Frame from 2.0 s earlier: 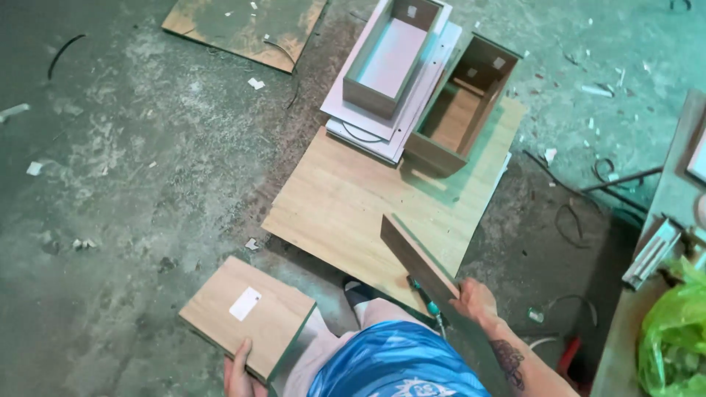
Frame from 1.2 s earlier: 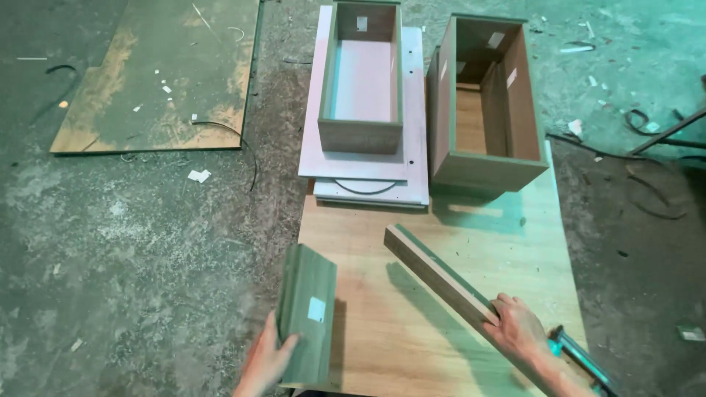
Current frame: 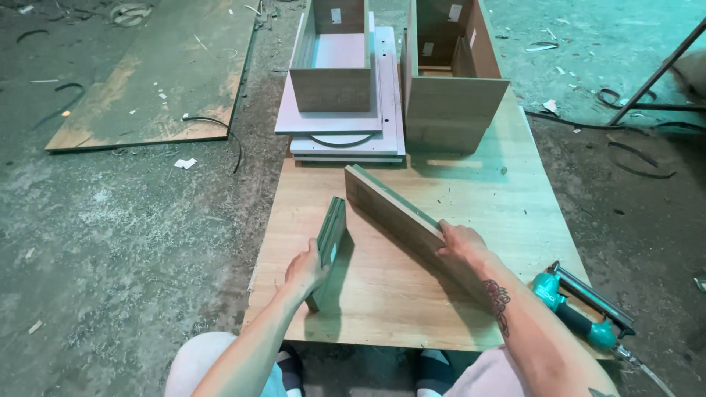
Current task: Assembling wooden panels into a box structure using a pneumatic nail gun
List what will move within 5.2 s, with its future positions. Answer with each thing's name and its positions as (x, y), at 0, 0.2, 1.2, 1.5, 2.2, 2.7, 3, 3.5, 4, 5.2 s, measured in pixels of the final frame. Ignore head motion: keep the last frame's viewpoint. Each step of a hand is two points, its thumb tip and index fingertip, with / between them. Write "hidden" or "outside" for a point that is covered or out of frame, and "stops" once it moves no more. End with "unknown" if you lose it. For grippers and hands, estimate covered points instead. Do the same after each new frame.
short wooden panel with white label: (332, 251) (335, 252) (329, 253) (330, 252) (328, 250) (327, 241) (324, 239) (324, 241) (316, 241) (285, 198)
short wooden panel with white label: (324, 244) (328, 245) (321, 245) (320, 245) (321, 241) (318, 235) (316, 233) (315, 235) (299, 229) (257, 189)
long wooden panel with white label: (413, 234) (412, 233) (420, 239) (424, 234) (423, 233) (423, 221) (418, 223) (417, 223) (417, 227) (385, 283)
long wooden panel with white label: (422, 218) (421, 219) (430, 218) (434, 214) (435, 214) (434, 200) (427, 205) (426, 207) (427, 210) hidden
left hand: (327, 267)/(315, 246) (328, 269)/(316, 251) (332, 270)/(320, 252) (334, 268)/(322, 253) (331, 267)/(319, 252) (328, 259)/(316, 244) (325, 259)/(313, 244) (326, 259)/(311, 240) (313, 251)/(296, 240) (274, 207)/(255, 203)
right hand: (438, 255)/(443, 231) (434, 254)/(439, 230) (442, 252)/(451, 220) (444, 248)/(455, 219) (444, 249)/(456, 221) (457, 247)/(474, 226) (449, 250)/(464, 236) (440, 247)/(455, 221) (442, 254)/(454, 232) (392, 312)/(404, 315)

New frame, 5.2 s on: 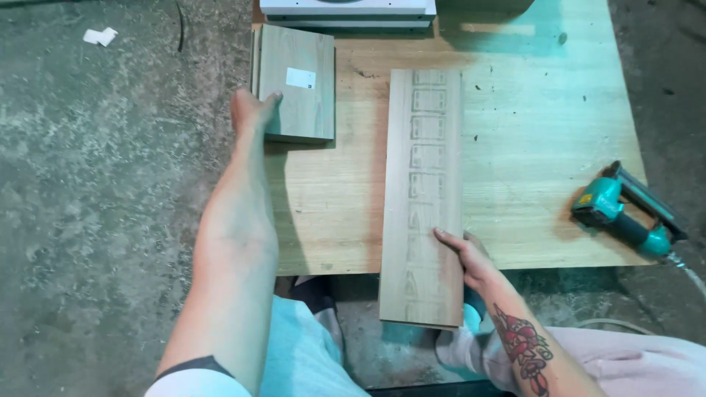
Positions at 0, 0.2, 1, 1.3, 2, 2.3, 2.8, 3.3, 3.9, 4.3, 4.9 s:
long wooden panel with white label: (422, 196) (423, 198) (391, 177) (361, 174) (350, 191) (388, 205) (379, 182) (385, 178) (339, 190) (370, 174) (365, 136)
long wooden panel with white label: hidden hidden (396, 176) (394, 178) (465, 170) (475, 165) (473, 168) (471, 161) (474, 172) (470, 172) (463, 168)
left hand: (279, 96)/(252, 89) (298, 101)/(278, 80) (393, 157)/(367, 158) (361, 160)/(344, 154) (316, 164)/(313, 172) (345, 172)/(349, 183) (365, 170)/(369, 190) (361, 157)/(370, 176) (324, 166)/(294, 170) (356, 146)/(336, 156) (349, 143)/(338, 134)
right hand: (432, 232)/(440, 231) (435, 231)/(436, 231) (360, 211)/(391, 194) (369, 219)/(393, 206) (466, 192)/(474, 194) (473, 187)/(479, 191) (471, 186)/(476, 192) (467, 192)/(472, 194) (465, 195)/(472, 195) (462, 197)/(471, 199) (454, 198)/(462, 198)

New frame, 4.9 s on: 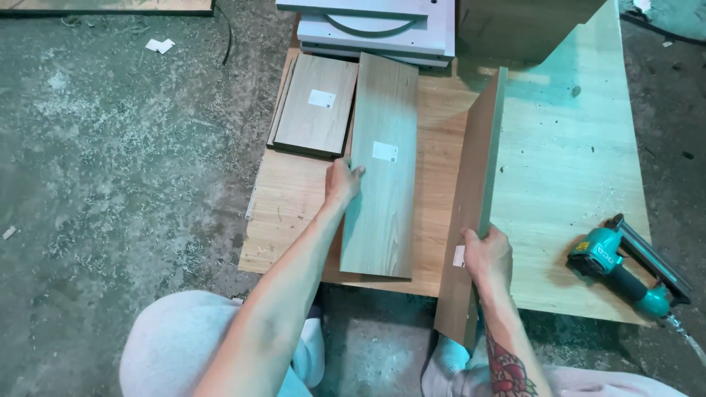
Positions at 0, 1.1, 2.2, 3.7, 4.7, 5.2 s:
short wooden panel with white label: (317, 104) (317, 101) (415, 179) (470, 237) (374, 207) (392, 200)
long wooden panel with white label: (474, 204) (421, 179) (540, 195) (539, 210) stops
left hand: (365, 169)/(354, 160) (349, 148)/(289, 114) (413, 215)/(385, 164) (481, 230)/(492, 222) (413, 240)/(405, 234) (401, 250)/(397, 249)
right hand: (464, 232)/(472, 232) (407, 207)/(412, 213) (529, 211)/(536, 207) (525, 210)/(544, 187) (409, 221)/(394, 203) (408, 220)/(393, 194)

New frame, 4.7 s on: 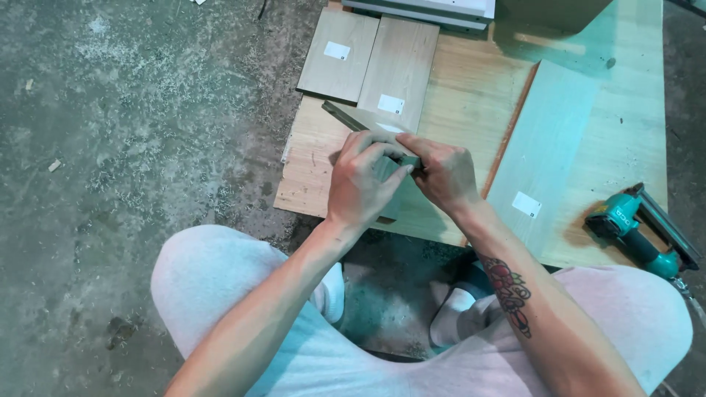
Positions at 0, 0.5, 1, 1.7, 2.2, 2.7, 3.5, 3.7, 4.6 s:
short wooden panel with white label: (377, 135) (393, 126) (372, 131) (398, 130) (397, 128) (410, 133) (448, 185) (458, 205) (474, 217)
long wooden panel with white label: (542, 160) (542, 160) (542, 160) (542, 160) (542, 160) (542, 160) (540, 149) (547, 140) (554, 123)
left hand: (411, 166)/(403, 158) (398, 170)/(393, 167) (234, 117)/(209, 82) (333, 95)/(329, 87) (265, 101)/(261, 63) (406, 136)/(413, 119) (456, 172)/(458, 170) (471, 194)/(474, 193) (472, 211)/(481, 206)
right hand: (412, 161)/(398, 140) (411, 160)/(398, 131) (400, 156)/(382, 139) (427, 169)/(398, 150) (417, 161)/(399, 146) (446, 164)/(451, 140) (529, 243)/(534, 253) (562, 230)/(567, 229) (550, 205)/(553, 211)

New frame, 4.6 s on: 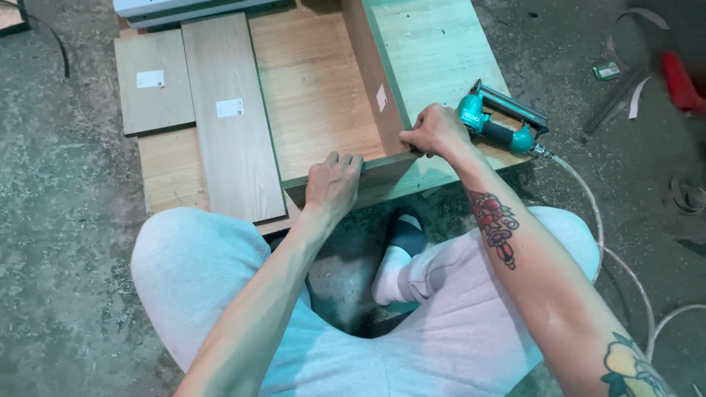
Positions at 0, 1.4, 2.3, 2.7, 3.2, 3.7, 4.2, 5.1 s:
short wooden panel with white label: (353, 182) (356, 191) (354, 186) (354, 183) (370, 186) (365, 188) (357, 182) (377, 200)
long wooden panel with white label: (381, 66) (410, 67) (402, 57) (403, 60) (405, 71) (400, 68) (407, 42) (421, 84)
teal pneumatic nail gun: (498, 121) (554, 228) (559, 250) (562, 263) (504, 188) (506, 163) (504, 122) (511, 106)
left hand: (350, 177)/(354, 170) (397, 177)/(408, 136) (398, 182)/(413, 136) (408, 177)/(419, 131) (408, 154)/(420, 139) (415, 166)/(409, 156) (405, 157)/(419, 162) (397, 169)/(413, 174)
right hand: (407, 141)/(414, 145) (539, 237)/(555, 214) (593, 365)/(610, 352) (539, 279)/(552, 270) (475, 204)/(484, 216) (468, 186)/(474, 216) (476, 137)/(477, 109) (405, 208)/(417, 179)

